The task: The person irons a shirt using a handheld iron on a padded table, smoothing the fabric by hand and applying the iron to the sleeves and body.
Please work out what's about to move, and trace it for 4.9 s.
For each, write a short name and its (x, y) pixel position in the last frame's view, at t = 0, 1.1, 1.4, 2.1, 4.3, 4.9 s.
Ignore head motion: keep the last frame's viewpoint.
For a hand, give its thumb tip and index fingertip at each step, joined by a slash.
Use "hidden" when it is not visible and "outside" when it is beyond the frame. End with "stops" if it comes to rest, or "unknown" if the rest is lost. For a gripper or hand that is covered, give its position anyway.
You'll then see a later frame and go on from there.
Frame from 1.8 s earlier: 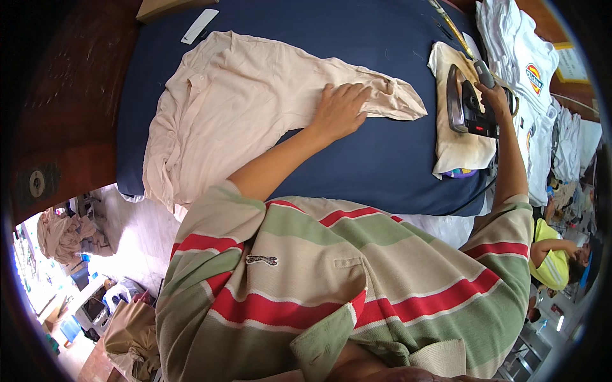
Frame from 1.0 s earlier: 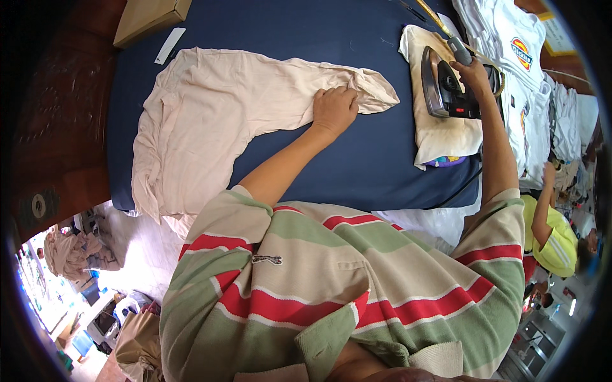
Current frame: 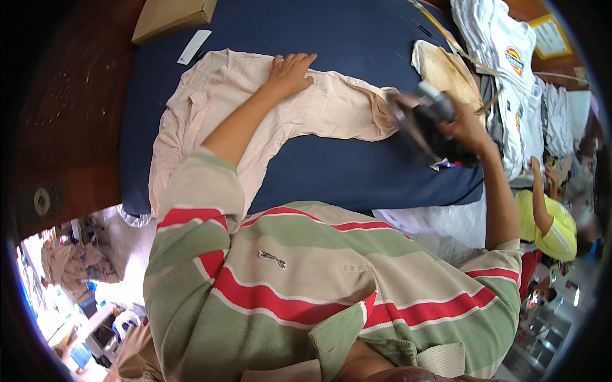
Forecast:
pale peach long-sleeved shirt: (251, 115) (261, 113) (259, 117) (252, 126) (234, 121) (225, 127)
black and steel steam iron with grey handle: (430, 126) (340, 88) (326, 93) (297, 84) (343, 124) (312, 115)
left hand: (310, 77)/(314, 59) (273, 63)/(264, 61) (272, 61)/(260, 60) (262, 58)/(251, 60) (278, 148)/(282, 139) (273, 145)/(273, 140)
right hand: (440, 124)/(438, 97) (336, 77)/(334, 58) (325, 78)/(320, 59) (286, 66)/(296, 49) (352, 123)/(336, 102) (304, 98)/(307, 79)

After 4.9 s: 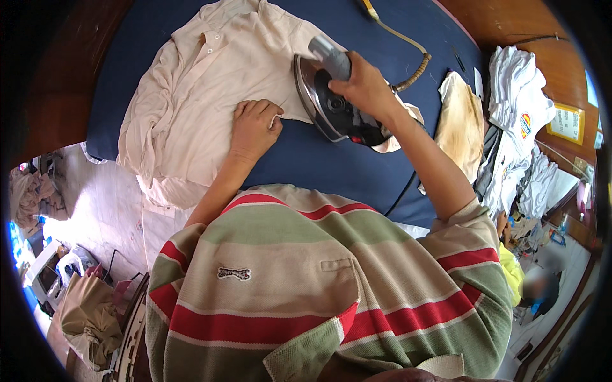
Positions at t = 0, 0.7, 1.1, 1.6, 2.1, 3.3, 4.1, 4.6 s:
pale peach long-sleeved shirt: (229, 81) (231, 84) (228, 85) (231, 86) (232, 83) (241, 89) (254, 83) (261, 83)
black and steel steam iron with grey handle: (335, 103) (337, 77) (345, 89) (346, 132) (334, 136) (438, 152) (470, 142) (470, 142)
left hand: (277, 118)/(279, 112) (279, 119)/(278, 116) (280, 117)/(278, 115) (277, 118)/(277, 114) (271, 114)/(271, 111) (304, 106)/(309, 98) (337, 88)/(338, 68) (341, 85)/(344, 66)
right hand: (335, 83)/(343, 63) (335, 51)/(342, 33) (348, 66)/(353, 49) (356, 134)/(346, 104) (345, 136)/(338, 107) (454, 148)/(455, 122) (393, 154)/(389, 148) (390, 138)/(387, 131)

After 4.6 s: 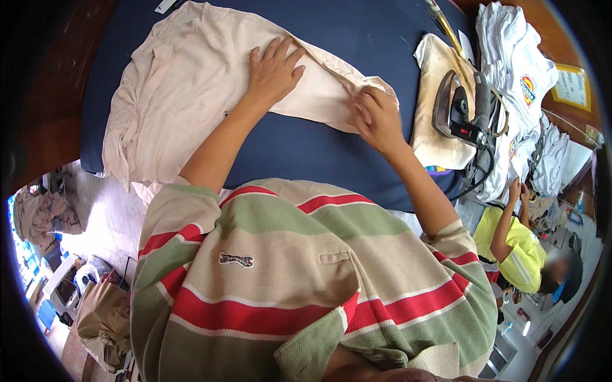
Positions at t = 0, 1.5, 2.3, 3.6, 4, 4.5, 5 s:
black and steel steam iron with grey handle: (461, 111) (461, 111) (461, 111) (461, 111) (461, 111) (462, 111) (436, 85)
left hand: (300, 68)/(300, 48) (333, 97)/(341, 84) (330, 103)/(338, 84) (326, 105)/(330, 93) (328, 119)/(333, 94) (338, 140)/(342, 117) (342, 147)/(354, 136)
right hand: (356, 114)/(351, 106) (357, 118)/(360, 113) (349, 71)/(346, 69) (364, 102)/(361, 95) (354, 117)/(354, 113) (478, 96)/(498, 93) (443, 73)/(449, 48)

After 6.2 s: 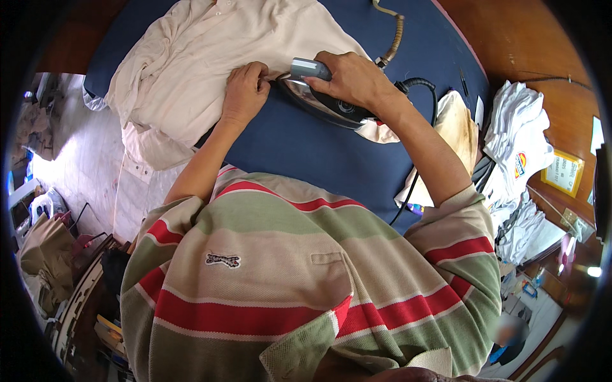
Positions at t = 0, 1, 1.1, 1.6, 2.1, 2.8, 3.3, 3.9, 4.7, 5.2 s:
pale peach long-sleeved shirt: (222, 59) (223, 50) (221, 47) (245, 50) (245, 46) (240, 51) (234, 42) (225, 33) hidden hidden
black and steel steam iron with grey handle: (327, 95) (334, 97) (342, 87) (320, 66) (322, 45) (306, 82) (433, 160) (459, 160) stops
left hand: (263, 80)/(264, 71) (258, 74)/(260, 66) (259, 69)/(263, 62) outside (268, 5)/outside (255, 28)/(263, 17) (281, 89)/(286, 77) (304, 27)/(313, 20) unknown
right hand: (309, 81)/(323, 66) (319, 84)/(321, 63) (329, 64)/(338, 48) (314, 29)/(333, 30) (335, 7)/(352, 16) (309, 50)/(331, 49) (448, 140)/(459, 133) (408, 112)/(429, 96) (164, 115)/(136, 89) (123, 191)/(124, 93)

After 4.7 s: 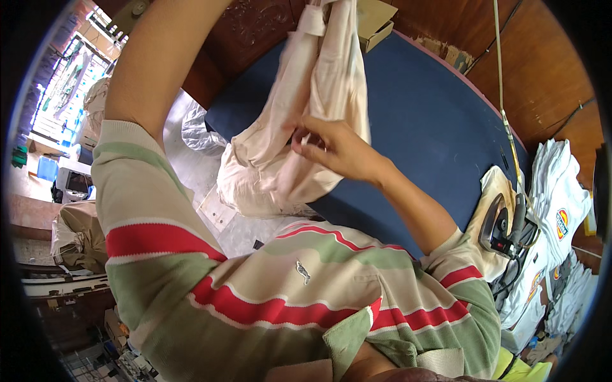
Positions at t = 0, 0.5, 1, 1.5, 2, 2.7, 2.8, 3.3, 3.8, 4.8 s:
pale peach long-sleeved shirt: hidden hidden (292, 41) (358, 0) (327, 117) (329, 121) (328, 122) (329, 124) (331, 126) (337, 126)
right hand: (304, 150)/(289, 128) (271, 177)/(299, 123) (448, 87)/(435, 77) (570, 91)/(569, 76) (401, 195)/(402, 183) (415, 161)/(423, 154) (412, 163)/(419, 156) (414, 164)/(419, 158) (455, 201)/(465, 192) (465, 165)/(459, 169)

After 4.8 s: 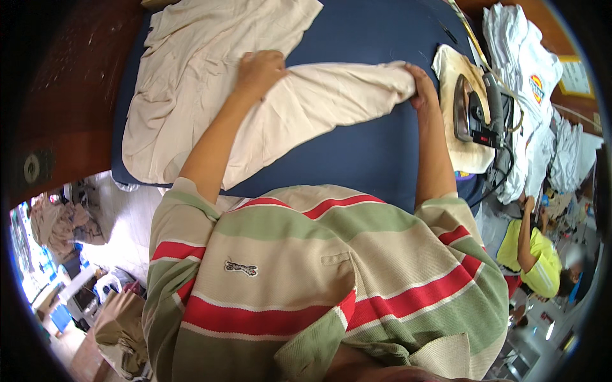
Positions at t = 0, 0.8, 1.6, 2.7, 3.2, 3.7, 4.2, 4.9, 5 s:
left hand: (286, 72)/(280, 68) (317, 130)/(315, 118) (289, 81)/(286, 66) (331, 106)/(329, 81) (328, 103)/(321, 75) (328, 152)/(326, 138) (318, 131)/(313, 132) (323, 141)/(319, 134) (322, 141)/(318, 133)
right hand: (406, 58)/(401, 63) (386, 78)/(387, 66) (367, 64)/(370, 62) (356, 136)/(358, 129) (369, 130)/(371, 125) (369, 132)/(371, 128) (369, 132)/(368, 126) (352, 130)/(354, 125) (353, 131)/(355, 125)

